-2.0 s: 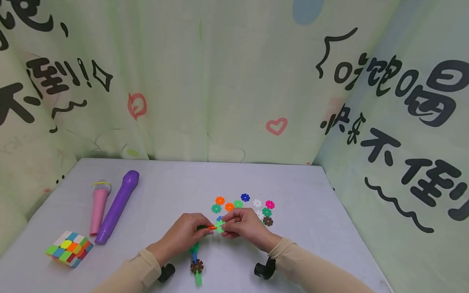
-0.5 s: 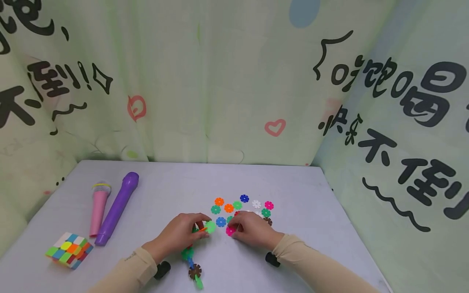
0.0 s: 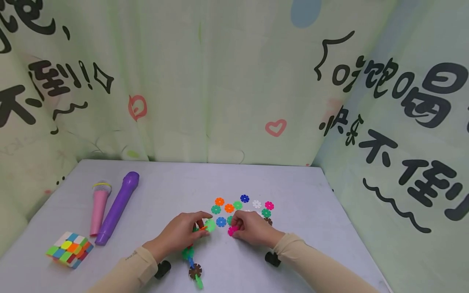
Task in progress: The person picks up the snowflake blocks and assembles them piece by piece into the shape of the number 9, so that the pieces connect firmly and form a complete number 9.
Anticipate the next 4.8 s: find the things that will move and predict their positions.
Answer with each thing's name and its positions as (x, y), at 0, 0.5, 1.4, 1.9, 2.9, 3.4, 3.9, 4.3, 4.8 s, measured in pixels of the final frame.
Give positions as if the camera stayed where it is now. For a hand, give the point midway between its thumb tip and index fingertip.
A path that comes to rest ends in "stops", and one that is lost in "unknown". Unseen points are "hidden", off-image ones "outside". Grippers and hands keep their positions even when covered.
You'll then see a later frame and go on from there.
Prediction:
light green snowflake block: (210, 225) (211, 225) (210, 225) (209, 222) (202, 226) (200, 226) stops
pink snowflake block: (233, 231) (223, 226) (219, 226) (217, 223) (212, 225) (210, 225) (208, 223) stops
green snowflake block: hidden hidden (260, 225) (260, 225) (260, 225) (259, 225) (261, 226) (258, 226) (237, 223)
right hand: (239, 229) (231, 226) (226, 226) (224, 224) (267, 223) (264, 226) (266, 225) (263, 224) (244, 219)

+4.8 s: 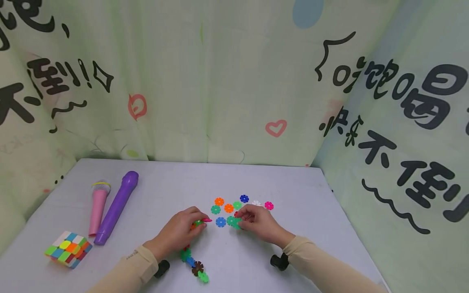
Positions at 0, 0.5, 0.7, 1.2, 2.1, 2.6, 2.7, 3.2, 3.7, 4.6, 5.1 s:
pink snowflake block: (207, 221) (207, 222) (207, 225) (208, 226) (198, 225) stops
green snowflake block: (237, 223) (216, 222) (215, 224) (215, 226) (208, 224) stops
brown snowflake block: (267, 222) (267, 222) (267, 222) (267, 222) (267, 222) (267, 221) (267, 221) (267, 221) (229, 225) (215, 224) (213, 224)
right hand: (244, 219) (225, 218) (224, 219) (224, 222) (264, 218) (272, 222) (272, 222) (273, 221) (238, 225) (223, 224) (222, 225)

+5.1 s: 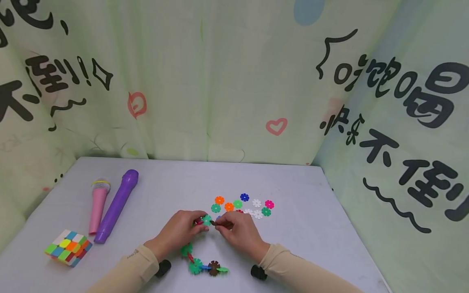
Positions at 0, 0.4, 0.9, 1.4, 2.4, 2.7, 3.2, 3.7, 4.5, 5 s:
green snowflake block: (207, 221) (206, 220) (201, 222) (201, 222) (197, 224) hidden hidden hidden hidden hidden
brown snowflake block: (214, 223) (212, 223) (209, 225) (209, 223) (207, 223) (206, 223) (205, 224) (205, 224) (198, 223) hidden
purple snowflake block: hidden hidden hidden (247, 222) (219, 222) (216, 223) (215, 225) (214, 225) (208, 223) (206, 225)
right hand: (222, 224) (221, 224) (244, 220) (253, 222) (229, 219) (225, 220) (224, 221) (224, 222) (245, 216) (245, 219)

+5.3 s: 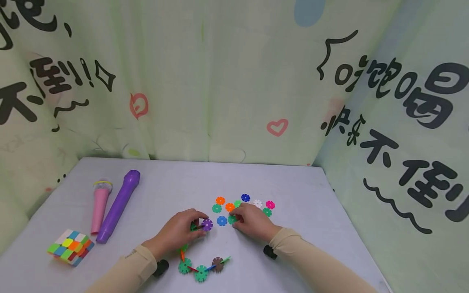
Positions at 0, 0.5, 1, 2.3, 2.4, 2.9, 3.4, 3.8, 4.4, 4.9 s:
light green snowflake block: hidden hidden (188, 249) (188, 256) (187, 255) (186, 253) (184, 256) stops
purple snowflake block: (207, 225) (207, 224) (208, 220) (209, 227) (209, 227) (206, 222) (203, 224) (202, 224) (199, 223) (197, 222)
green snowflake block: (232, 219) (234, 222) (217, 222) (217, 228) (216, 227) (214, 224) (213, 226) (212, 226) (210, 224) (208, 224)
right hand: (238, 219) (240, 221) (226, 221) (224, 228) (224, 228) (231, 223) (229, 220) (232, 221) (229, 220) (227, 220)

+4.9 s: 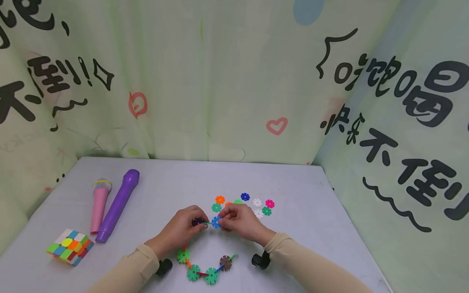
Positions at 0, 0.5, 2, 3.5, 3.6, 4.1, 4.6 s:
light blue snowflake block: (216, 222) (215, 226) (212, 227) (209, 226) stops
red snowflake block: hidden hidden hidden (239, 213) (239, 213) (240, 214) (230, 217)
right hand: (227, 219) (225, 222) (223, 223) (244, 214) (245, 214) (245, 214) (239, 217)

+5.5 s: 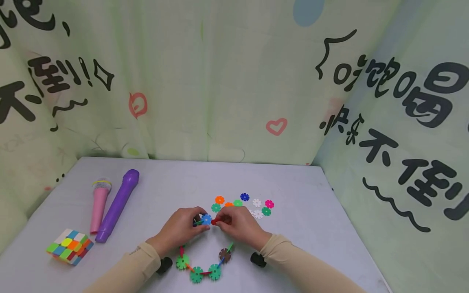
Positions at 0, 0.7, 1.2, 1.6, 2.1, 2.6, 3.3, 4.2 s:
chain of linked multicolored snowflake blocks: (184, 263) (186, 265) (191, 269) (187, 270) (187, 269) (187, 269) (187, 269) (187, 273)
light green snowflake block: (183, 262) (186, 264) (191, 269) (187, 270) (187, 269) (187, 269) (187, 269) (187, 273)
pink snowflake block: (182, 251) (183, 253) (188, 258) (184, 259) (183, 259) (183, 259) (182, 260) (182, 263)
light blue snowflake block: (207, 220) (206, 220) (206, 220) (203, 221) (200, 221) (199, 221) (198, 222) (195, 222)
red snowflake block: (215, 222) (214, 222) (213, 221) (211, 222) (209, 223) (208, 223) stops
white snowflake block: hidden hidden hidden hidden hidden (249, 214) (248, 213) (231, 218)
right hand: (223, 222) (223, 222) (222, 224) (223, 222) (247, 220) (262, 219) (254, 213) (239, 215)

